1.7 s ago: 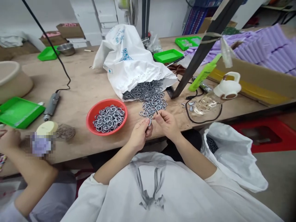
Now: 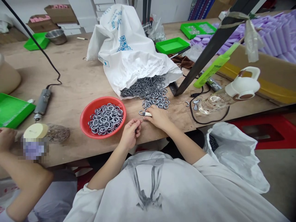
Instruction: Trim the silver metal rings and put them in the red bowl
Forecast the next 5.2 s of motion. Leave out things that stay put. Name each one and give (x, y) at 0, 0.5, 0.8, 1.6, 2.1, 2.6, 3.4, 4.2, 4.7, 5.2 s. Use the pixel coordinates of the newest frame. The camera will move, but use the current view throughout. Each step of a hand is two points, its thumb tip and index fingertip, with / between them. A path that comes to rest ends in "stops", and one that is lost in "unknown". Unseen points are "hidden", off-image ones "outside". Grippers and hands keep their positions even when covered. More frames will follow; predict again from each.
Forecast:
small trimming knife with pale handle: (147, 114) (147, 115) (146, 117) (150, 120) (149, 113) (149, 115) (147, 112) (153, 115) (147, 126) (140, 114)
silver metal ring: hidden hidden hidden (142, 120) (143, 121) (149, 132) hidden hidden hidden hidden
silver metal ring: hidden hidden hidden (142, 113) (142, 113) (142, 113) (142, 118) (144, 122) (143, 122) hidden
silver metal ring: hidden hidden hidden (138, 113) (138, 113) (138, 113) (138, 113) (138, 113) (138, 113) (142, 118)
left hand: (143, 121)/(141, 122) (144, 123)/(142, 125) (144, 124)/(141, 125) (142, 119)/(143, 125) (143, 117)/(141, 126) (146, 124)/(144, 135) (143, 123)/(142, 124) (145, 119)/(141, 130) (141, 118)/(140, 131) (114, 116)/(116, 111)
right hand: (144, 117)/(146, 113) (143, 118)/(146, 116) (144, 121)/(145, 116) (141, 121)/(141, 118) (144, 117)/(144, 118) (146, 116)/(151, 123) (140, 113)/(148, 120) (145, 118)/(146, 122) (142, 128)/(147, 131) (138, 117)/(140, 112)

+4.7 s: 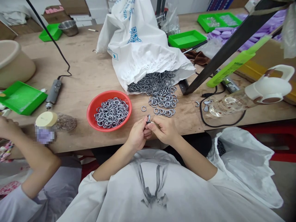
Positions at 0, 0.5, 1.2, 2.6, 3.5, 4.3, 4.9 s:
small trimming knife with pale handle: (152, 123) (145, 110) (158, 119) (142, 96) (156, 116) (155, 109) (155, 112)
silver metal ring: (144, 109) (147, 115) (152, 123) hidden hidden hidden hidden
silver metal ring: hidden hidden hidden hidden (150, 116) (149, 127) hidden
silver metal ring: hidden hidden hidden hidden (147, 105) (147, 105) (146, 115)
left hand: (147, 115)/(144, 128) (120, 110)/(122, 106) (155, 118)/(151, 128) (122, 115)/(123, 112) (150, 114)/(149, 123) (146, 121)/(144, 132) (146, 116)/(146, 116)
right hand: (147, 125)/(152, 129) (143, 113)/(146, 109) (151, 119)/(151, 117) (144, 98)/(144, 97) (148, 119)/(147, 113) (152, 107)/(155, 111) (148, 111)/(149, 115)

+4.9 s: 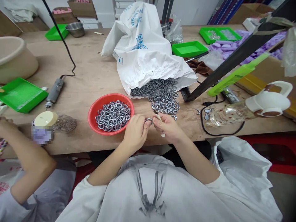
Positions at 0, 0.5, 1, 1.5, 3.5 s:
small trimming knife with pale handle: (158, 118) (159, 122) (168, 114) (173, 109) hidden
silver metal ring: (149, 121) (152, 123) (157, 132) hidden hidden
left hand: (149, 122)/(148, 122) (154, 119)/(150, 132) (158, 127)/(151, 140) (123, 114)/(120, 104) unknown
right hand: (152, 117)/(151, 120) (155, 123)/(155, 126) unknown

